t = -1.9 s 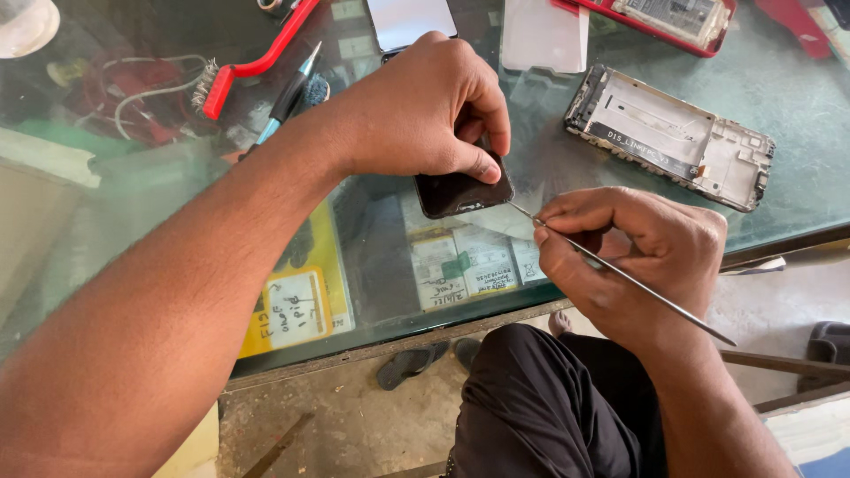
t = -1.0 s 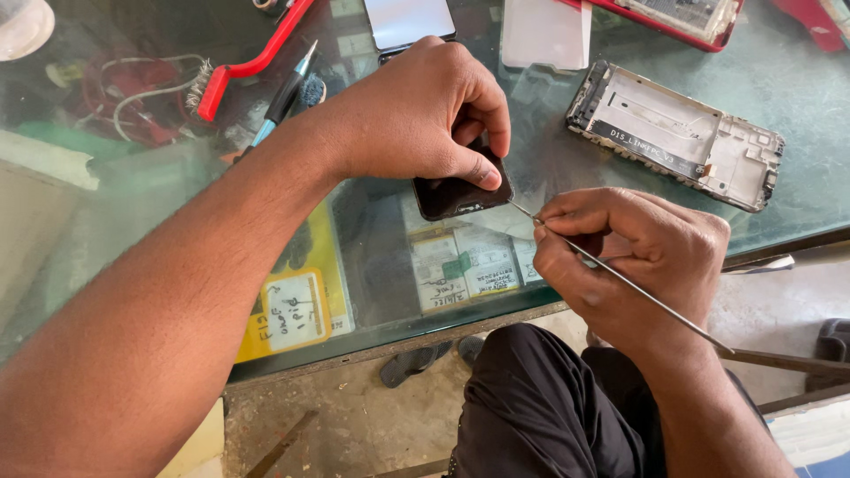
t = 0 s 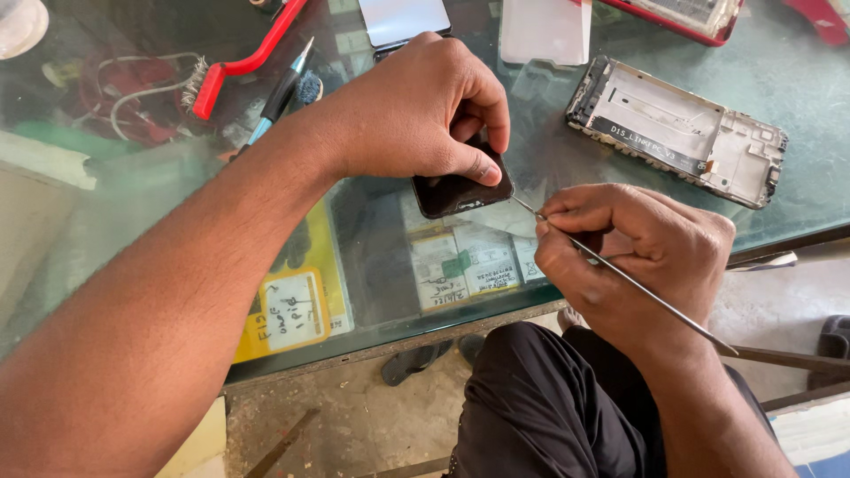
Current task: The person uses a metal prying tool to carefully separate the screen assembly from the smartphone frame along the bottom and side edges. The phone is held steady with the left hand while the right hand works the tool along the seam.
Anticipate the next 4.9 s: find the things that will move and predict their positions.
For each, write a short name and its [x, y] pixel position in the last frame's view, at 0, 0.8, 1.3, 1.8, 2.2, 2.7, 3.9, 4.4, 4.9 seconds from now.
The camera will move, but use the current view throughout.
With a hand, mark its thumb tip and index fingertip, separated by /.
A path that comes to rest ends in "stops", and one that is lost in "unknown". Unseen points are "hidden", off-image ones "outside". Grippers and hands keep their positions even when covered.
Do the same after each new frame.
thin metal prying tool: [624, 275] [627, 272] [623, 275] [620, 275] [622, 274] [614, 280] [629, 267] [638, 284] [508, 397]
right hand: [554, 223]/[559, 216] [553, 216]/[562, 208] [553, 223]/[558, 218] [549, 221]/[557, 219] [551, 217]/[559, 212] [547, 221]/[555, 220] [550, 212]/[558, 210] [556, 225]/[560, 223] [502, 461]/[458, 390]

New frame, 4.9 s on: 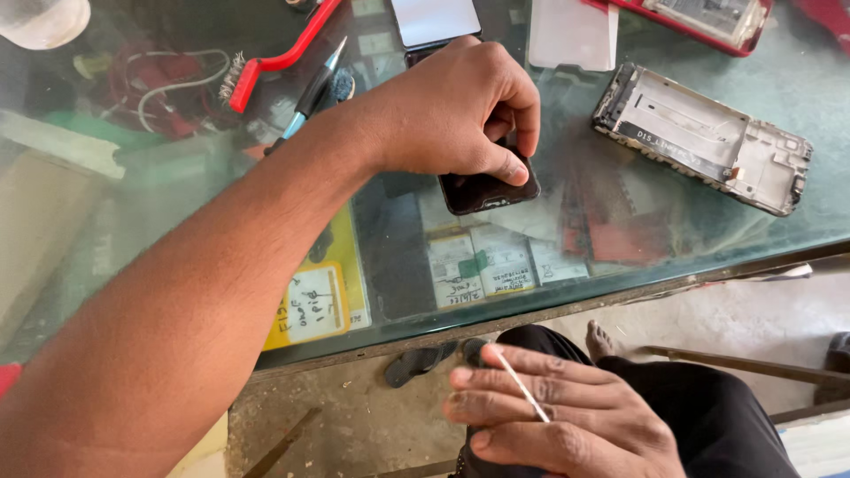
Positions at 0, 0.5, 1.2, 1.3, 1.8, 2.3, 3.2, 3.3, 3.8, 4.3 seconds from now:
thin metal prying tool: [529, 396] [441, 391] [730, 281] [704, 226] [653, 269] [628, 294] [611, 290] [604, 291] stops
black smartphone screen assembly: [482, 183] [486, 181] [500, 176] [499, 174] [502, 163] stops
left hand: [514, 182]/[511, 156] [521, 181]/[516, 155] [534, 165]/[525, 143] [528, 157]/[526, 142] [492, 192]/[527, 143] stops
right hand: [524, 459]/[477, 388] [435, 437]/[415, 385] [658, 225]/[629, 210] [627, 176]/[607, 166] [580, 219]/[584, 207] [565, 240]/[578, 226] [554, 229]/[565, 224] [550, 229]/[561, 231] stops

